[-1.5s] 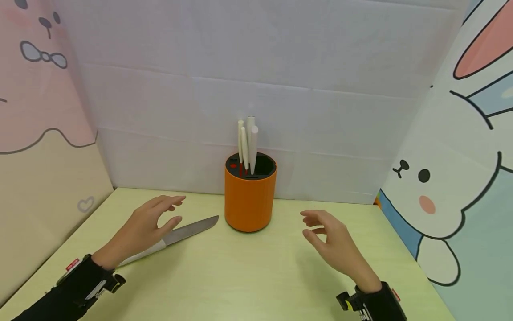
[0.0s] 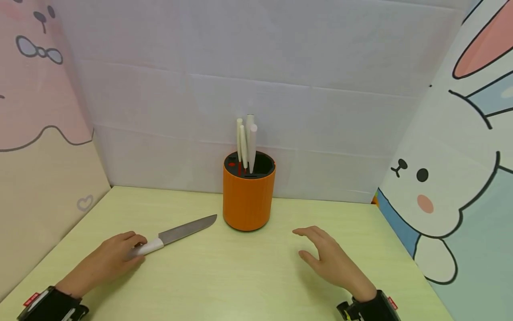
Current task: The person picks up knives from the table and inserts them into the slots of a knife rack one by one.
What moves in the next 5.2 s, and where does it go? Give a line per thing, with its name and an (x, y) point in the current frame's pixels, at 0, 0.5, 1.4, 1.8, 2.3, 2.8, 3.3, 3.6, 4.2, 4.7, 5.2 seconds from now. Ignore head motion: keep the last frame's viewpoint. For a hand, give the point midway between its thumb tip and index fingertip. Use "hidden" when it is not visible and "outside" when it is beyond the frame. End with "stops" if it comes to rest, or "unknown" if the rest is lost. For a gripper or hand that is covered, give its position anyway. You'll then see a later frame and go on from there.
large kitchen knife with white handle: (168, 236) (168, 237) (176, 248) (192, 250) (218, 252) (244, 254) (262, 254) (270, 256) (273, 260) stops
left hand: (145, 252) (144, 253) (147, 260) (162, 261) (188, 261) (217, 261) (237, 259) (246, 261) (249, 266) (249, 267) (247, 250)

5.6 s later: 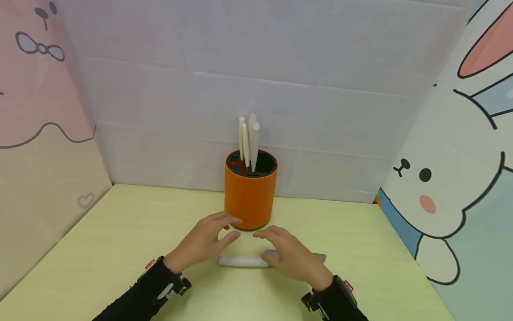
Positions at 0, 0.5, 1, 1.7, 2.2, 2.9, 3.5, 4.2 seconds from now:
large kitchen knife with white handle: (273, 259) (273, 259) (272, 260) (275, 257) (282, 243) (290, 227) (282, 226) (270, 230)
left hand: (240, 230) (232, 221) stops
right hand: (257, 246) (244, 260) (249, 262) (253, 257) (263, 239) (275, 216) (277, 210) (273, 211)

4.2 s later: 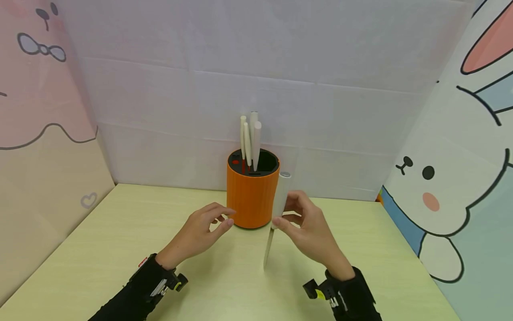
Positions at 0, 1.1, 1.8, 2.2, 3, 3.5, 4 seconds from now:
large kitchen knife with white handle: (273, 229) (272, 229) (274, 228) (274, 228) (268, 215) (251, 175) (248, 131)
left hand: (234, 219) (265, 198) (285, 189) (285, 192) (273, 169) (255, 122) (254, 68)

